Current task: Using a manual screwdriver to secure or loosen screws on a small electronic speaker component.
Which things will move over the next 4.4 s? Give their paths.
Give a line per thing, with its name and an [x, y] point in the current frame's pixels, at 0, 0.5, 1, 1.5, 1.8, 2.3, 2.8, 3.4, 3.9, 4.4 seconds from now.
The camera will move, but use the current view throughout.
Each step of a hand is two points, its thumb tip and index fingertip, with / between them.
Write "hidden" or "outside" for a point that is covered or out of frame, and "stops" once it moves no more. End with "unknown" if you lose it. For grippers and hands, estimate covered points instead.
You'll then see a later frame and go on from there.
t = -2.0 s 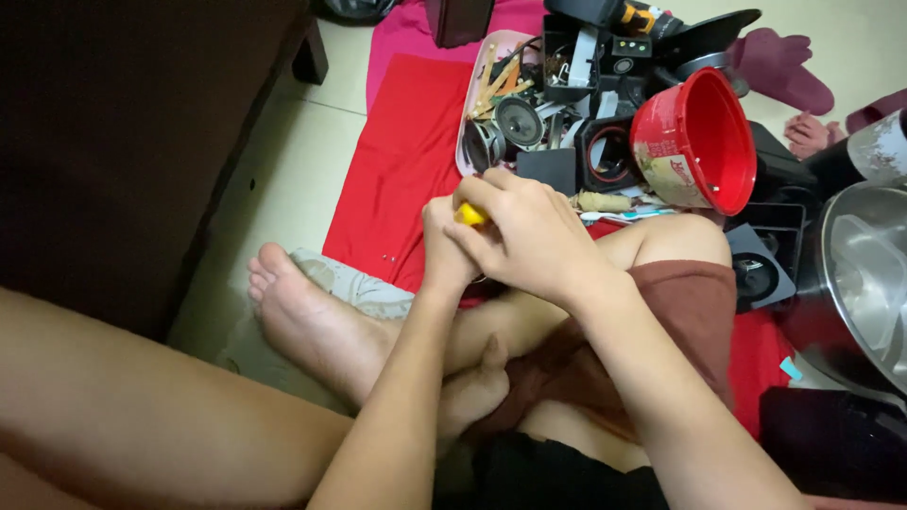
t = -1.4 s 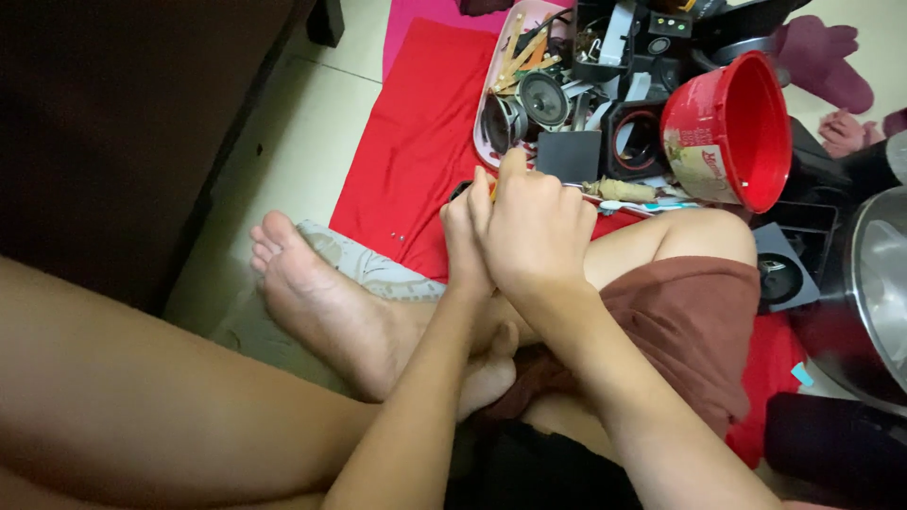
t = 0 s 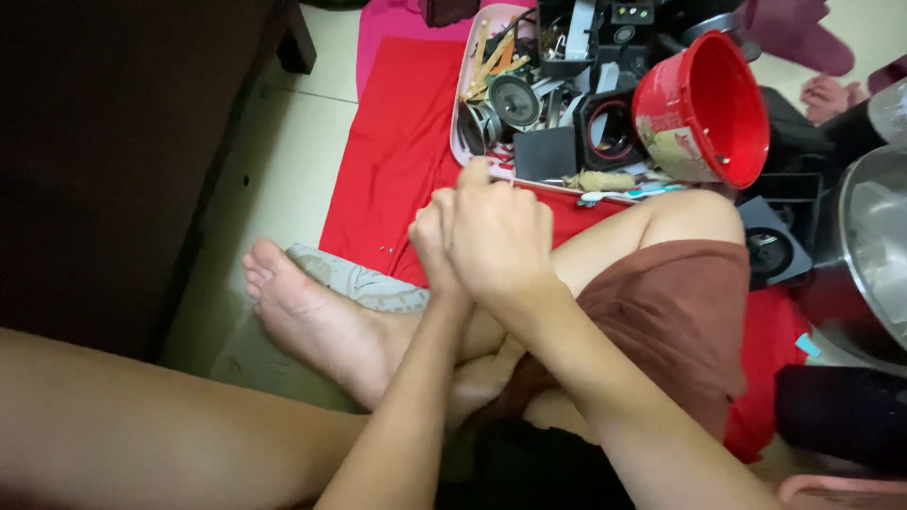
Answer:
yellow and red screwdriver: [463, 203] [460, 200] [457, 198] [615, 178] [647, 234] [659, 241] [652, 238] [653, 234] [704, 217] [679, 219]
black speaker housing with driver: [456, 236] [461, 244] [465, 252] [476, 236] [474, 242] [497, 226] stops
tiny metal screw: [390, 251] [390, 251] [390, 251] [390, 251] [390, 251] hidden hidden hidden [627, 179] [593, 178]
left hand: [464, 212]/[475, 228] [444, 194]/[466, 212] [477, 218]/[449, 192] [457, 230]/[438, 196] [470, 196]/[474, 183] [438, 208]/[430, 197] [351, 251]/[318, 222] [354, 226]/[341, 213] [559, 172]/[553, 157] [536, 179]/[524, 167]
right hand: [451, 197]/[479, 190] [449, 203]/[472, 202] [432, 222]/[450, 210] [616, 145]/[625, 174] [663, 194]/[651, 228] [668, 203]/[661, 234] [670, 204]/[656, 231] [671, 198]/[657, 223] [713, 200]/[718, 204] [687, 203]/[696, 210]

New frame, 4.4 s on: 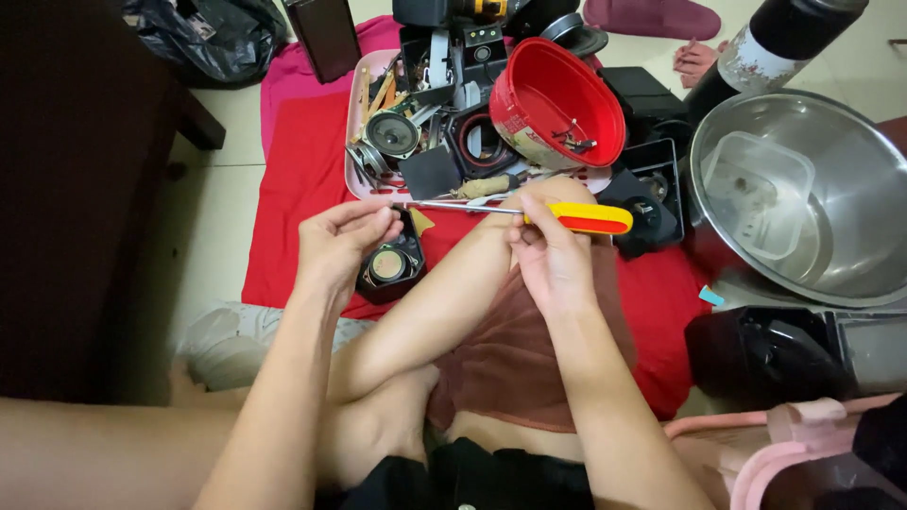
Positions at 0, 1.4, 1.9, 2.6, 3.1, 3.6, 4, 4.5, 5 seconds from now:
yellow and red screwdriver: [522, 213] [554, 206] [551, 211] [541, 220] [530, 231] [527, 228] [529, 218] [492, 230] [530, 238]
tiny metal screw: [398, 207] [352, 226] [355, 227] [371, 219] [378, 220] [377, 221] [367, 224] [379, 232] [358, 224]
left hand: [388, 210]/[383, 200] [387, 223]/[385, 220] [388, 230]/[388, 227] [394, 225]/[392, 220] [392, 232]/[389, 221] [389, 233]/[389, 224] [374, 229]/[370, 225] [389, 243]/[384, 240] [383, 229]/[382, 232]
right hand: [521, 198]/[536, 200] [470, 193]/[486, 192] [468, 199]/[485, 195] [482, 200]/[496, 198] [482, 209]/[491, 208] [480, 207]/[484, 203] [495, 194]/[486, 186] [453, 208]/[456, 189] [499, 205]/[513, 204]

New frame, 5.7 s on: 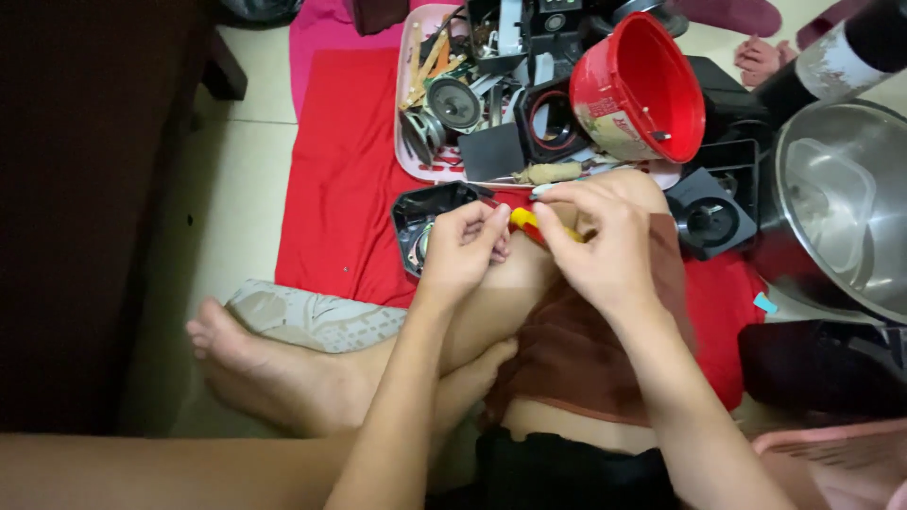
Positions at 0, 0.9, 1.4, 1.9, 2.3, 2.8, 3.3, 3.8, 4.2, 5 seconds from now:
yellow and red screwdriver: [526, 220] [551, 231] stops
tiny metal screw: [507, 208] [513, 212] [496, 224] [480, 217] [470, 210] hidden hidden hidden hidden hidden
left hand: [502, 207]/[506, 231] [511, 210]/[520, 223] [494, 225]/[503, 234] [479, 215]/[488, 226] [317, 218]/[346, 217] [365, 238]/[373, 224] [368, 231]/[376, 223] stops
right hand: [534, 213]/[533, 200] [512, 220]/[512, 209] [500, 234]/[497, 217] [480, 227]/[480, 213] [474, 215]/[473, 204] [414, 237]/[409, 237] [408, 241]/[412, 246] [415, 236]/[420, 248] [412, 235]/[416, 246] [420, 236]/[421, 248]

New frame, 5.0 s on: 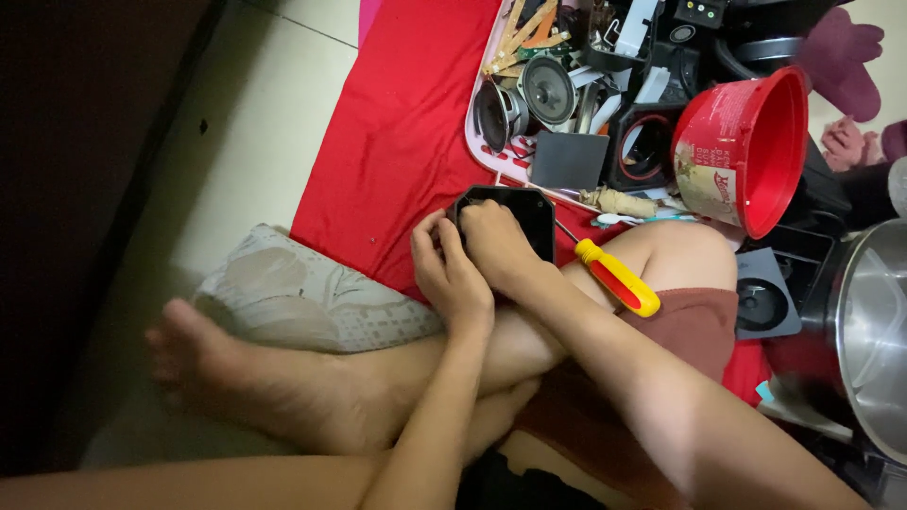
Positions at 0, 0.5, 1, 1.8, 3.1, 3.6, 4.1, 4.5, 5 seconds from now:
yellow and red screwdriver: [591, 254] [591, 254] [591, 254] [591, 254] [561, 255] [569, 244] [649, 227] [541, 237] [517, 243]
black speaker housing with driver: [505, 234] [505, 234] [508, 236] [510, 236] [515, 240] [531, 247] [513, 242] [495, 236] [486, 239]
left hand: [444, 220]/[448, 211] [444, 222]/[447, 213] [450, 220]/[452, 212] [451, 222]/[453, 215] [457, 217]/[455, 217] [490, 227]/[472, 208] [579, 284]/[558, 236] [584, 302]/[538, 265] [565, 317]/[543, 281]
right hand: [478, 234]/[474, 246] [476, 237]/[475, 249] [480, 236]/[483, 247] [468, 238]/[474, 242] [567, 325]/[595, 262] [595, 294]/[614, 262] [751, 286]/[755, 288] [589, 255]/[601, 257] [540, 245]/[554, 245]

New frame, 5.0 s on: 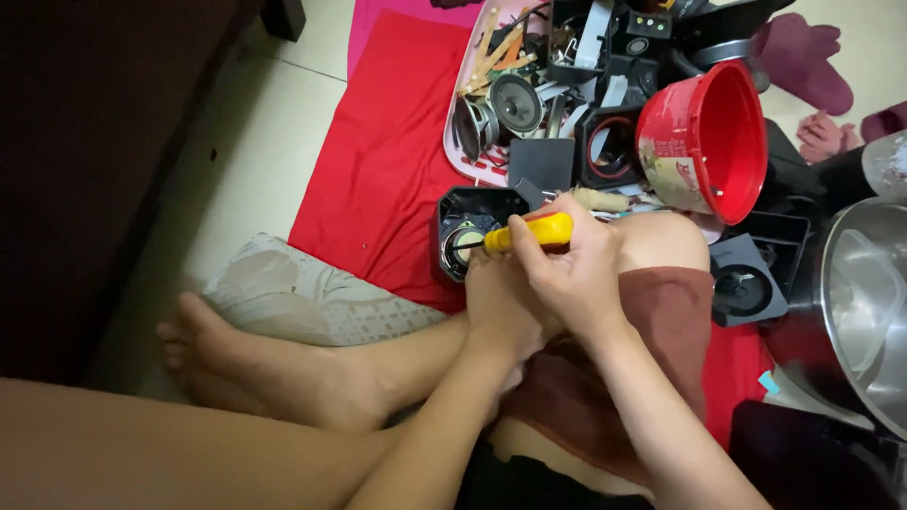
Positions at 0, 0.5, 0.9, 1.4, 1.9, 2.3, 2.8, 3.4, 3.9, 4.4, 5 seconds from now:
yellow and red screwdriver: [509, 238] [507, 237] [499, 233] [503, 226] [504, 229] [508, 232] [517, 234] [516, 234] [501, 231] [461, 197] [483, 198]
black speaker housing with driver: [478, 234] [483, 237] [481, 237] [480, 236] [481, 235] [480, 236] [484, 235] [482, 236] [480, 236] [462, 251] [464, 241]
left hand: [554, 301]/[534, 270] [566, 296]/[541, 274] [560, 283]/[532, 263] [550, 274]/[525, 269] [545, 271]/[527, 271] [545, 269]/[522, 267] [549, 269]/[525, 273] [549, 264]/[519, 264] [546, 273]/[526, 267] [538, 290]/[540, 277] [479, 214]/[450, 206]
right hand: [514, 221]/[528, 221] [512, 224]/[527, 221] [496, 238]/[504, 219] [505, 232]/[512, 213] [506, 233]/[513, 214] [515, 239]/[519, 221] [525, 240]/[528, 222] [525, 238]/[529, 220] [499, 243]/[508, 219] [432, 220]/[458, 206] [452, 196]/[513, 207]

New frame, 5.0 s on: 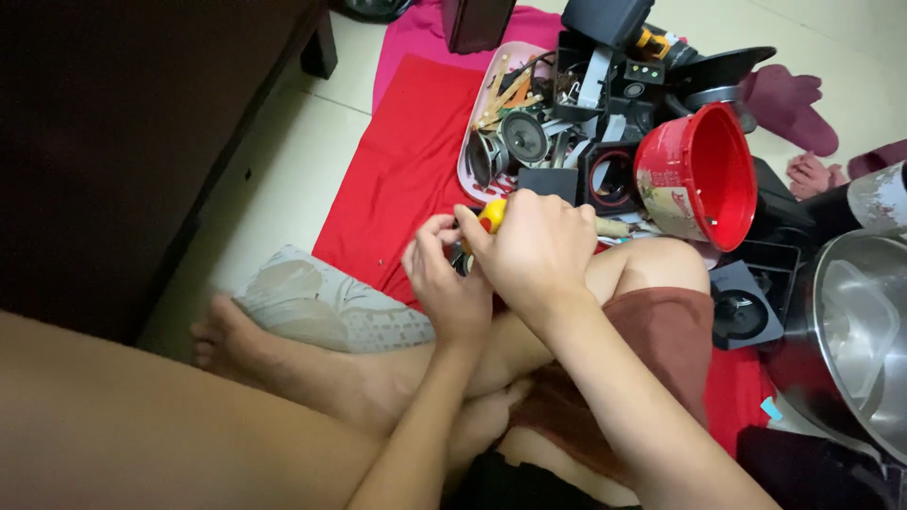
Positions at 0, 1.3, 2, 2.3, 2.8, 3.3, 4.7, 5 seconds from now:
yellow and red screwdriver: [488, 221] [487, 230] [483, 229] [482, 229] [479, 229] hidden hidden [505, 213]
black speaker housing with driver: [471, 255] [496, 246] [487, 244] [483, 243] [496, 244] [496, 246] [495, 247] hidden
left hand: [484, 231]/[458, 224] [515, 235]/[505, 260] [476, 208]/[503, 243] [505, 204]/[501, 241] [470, 216]/[487, 247] [486, 211]/[494, 246] [506, 217]/[510, 238] [515, 210]/[514, 227]
right hand: [461, 214]/[514, 226] [481, 223]/[507, 241] [467, 213]/[492, 235] [475, 235]/[492, 231] [472, 227]/[507, 242] [473, 233]/[497, 230] [501, 233]/[521, 232] [493, 210]/[526, 221]

